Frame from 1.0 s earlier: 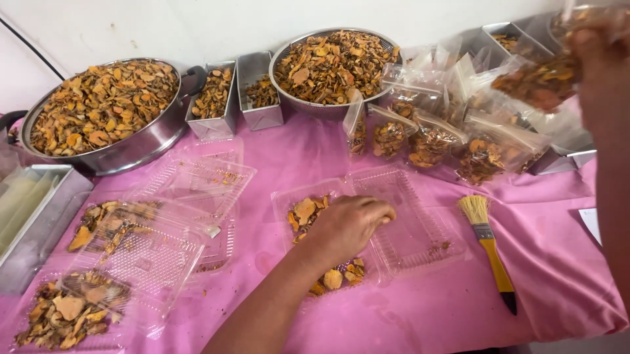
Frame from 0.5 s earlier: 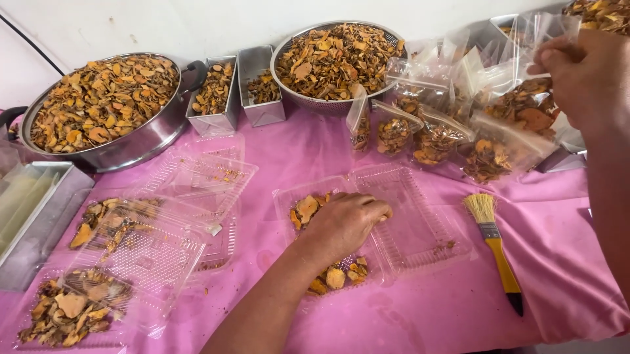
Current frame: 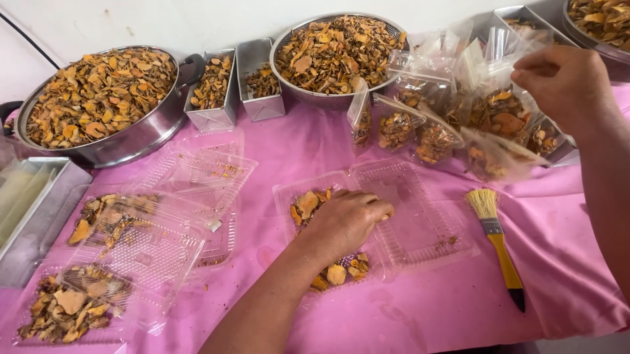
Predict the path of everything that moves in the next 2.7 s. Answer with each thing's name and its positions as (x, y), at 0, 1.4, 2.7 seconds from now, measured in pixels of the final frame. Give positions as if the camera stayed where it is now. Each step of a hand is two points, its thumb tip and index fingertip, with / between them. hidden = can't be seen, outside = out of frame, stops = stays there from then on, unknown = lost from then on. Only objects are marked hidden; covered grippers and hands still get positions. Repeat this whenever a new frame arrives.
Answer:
small clear zip bag of dried slices: (435, 140) (389, 178) (376, 183)
clear zip bag of dried slices: (492, 160) (472, 188) (517, 141)
left hand: (373, 216)/(381, 220) (373, 181)/(362, 173) (363, 186)/(352, 180)
right hand: (513, 75)/(516, 66) (527, 234)/(501, 181) (403, 173)/(395, 137)

